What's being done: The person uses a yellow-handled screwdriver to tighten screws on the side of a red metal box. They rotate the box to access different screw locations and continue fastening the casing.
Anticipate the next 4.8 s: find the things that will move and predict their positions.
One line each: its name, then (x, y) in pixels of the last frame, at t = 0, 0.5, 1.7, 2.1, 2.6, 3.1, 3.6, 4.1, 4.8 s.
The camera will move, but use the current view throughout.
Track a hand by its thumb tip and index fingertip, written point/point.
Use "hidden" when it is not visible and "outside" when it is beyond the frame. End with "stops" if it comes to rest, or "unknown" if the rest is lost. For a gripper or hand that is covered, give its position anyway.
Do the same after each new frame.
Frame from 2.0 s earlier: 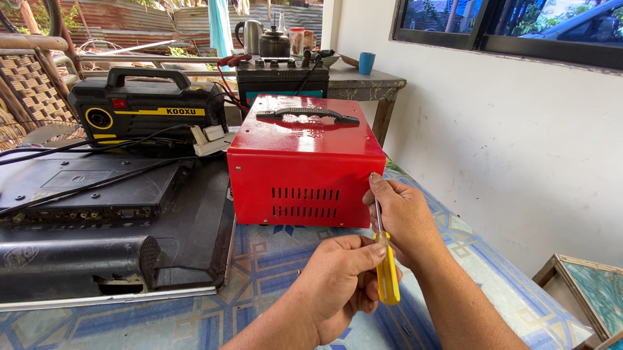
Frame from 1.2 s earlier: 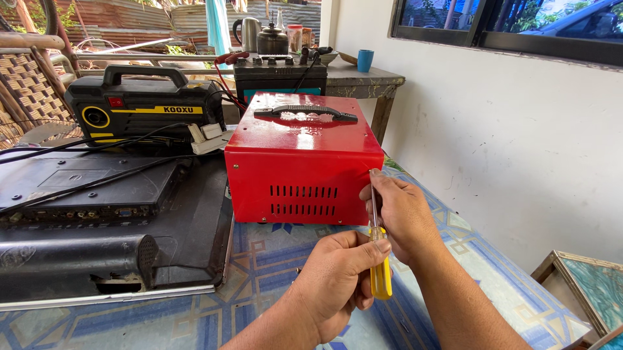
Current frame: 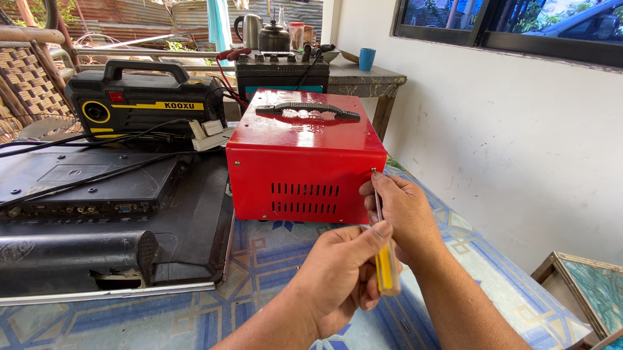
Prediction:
left hand: (383, 226)/(386, 250) (381, 232)/(392, 256) (378, 236)/(389, 256) (386, 228)/(386, 252) (397, 240)/(392, 258) (387, 229)/(402, 246) (374, 230)/(387, 243) (377, 237)/(383, 238) (377, 227)/(382, 226)
right hand: (377, 174)/(365, 192) (377, 173)/(365, 193) (378, 178)/(373, 195) (376, 176)/(370, 196) (378, 176)/(369, 195) (386, 173)/(378, 185) stops

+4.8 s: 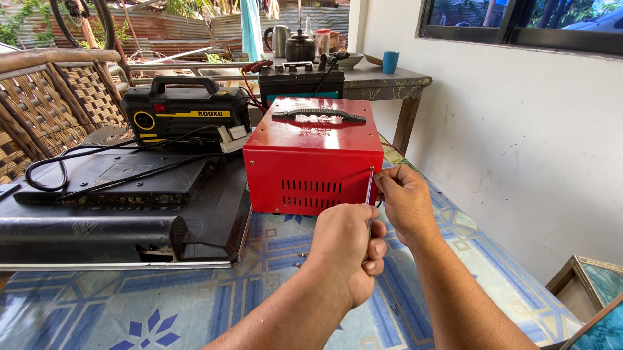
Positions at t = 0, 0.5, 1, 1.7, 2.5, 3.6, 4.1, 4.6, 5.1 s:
yellow-handled screwdriver: (366, 216) (315, 204) (270, 219) (259, 223) (299, 227) (292, 223) (292, 224) (291, 225) (308, 239)
left hand: (367, 215)/(371, 214) (318, 209)/(322, 220) (263, 229)/(262, 219) (255, 226)/(259, 219) (291, 234)/(293, 223) (282, 230)/(287, 221) (282, 232)/(287, 222) (282, 233)/(287, 224) (311, 247)/(314, 250)
right hand: (379, 172)/(377, 178) (378, 172)/(376, 178) (380, 179)/(378, 186) (364, 190)/(368, 195) (318, 253)/(316, 251) (358, 187)/(352, 187) (357, 188)/(349, 190) (357, 190)/(349, 190) (350, 187)/(344, 183)

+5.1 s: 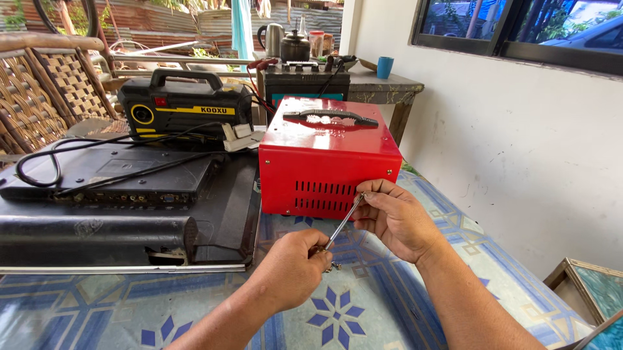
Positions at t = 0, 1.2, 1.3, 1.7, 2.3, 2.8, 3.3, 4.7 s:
yellow-handled screwdriver: (327, 246) (364, 269) (363, 270) (362, 271) (364, 269) (364, 267) (367, 268) (374, 266)
small metal screw: (362, 195) (363, 221) stops
left hand: (332, 254)/(333, 258) (374, 265)/(368, 271) (368, 266)/(361, 272) (367, 263)/(361, 269) (369, 265)/(363, 269) (369, 264)/(365, 267) (371, 274)/(363, 268) (382, 260)/(377, 278)
right hand: (369, 194)/(363, 190) (387, 190)/(387, 196) (389, 191)/(388, 197) (387, 190)/(387, 198) (377, 221)/(379, 234) (370, 225)/(364, 231) (360, 231)/(364, 242) (356, 231)/(365, 244)

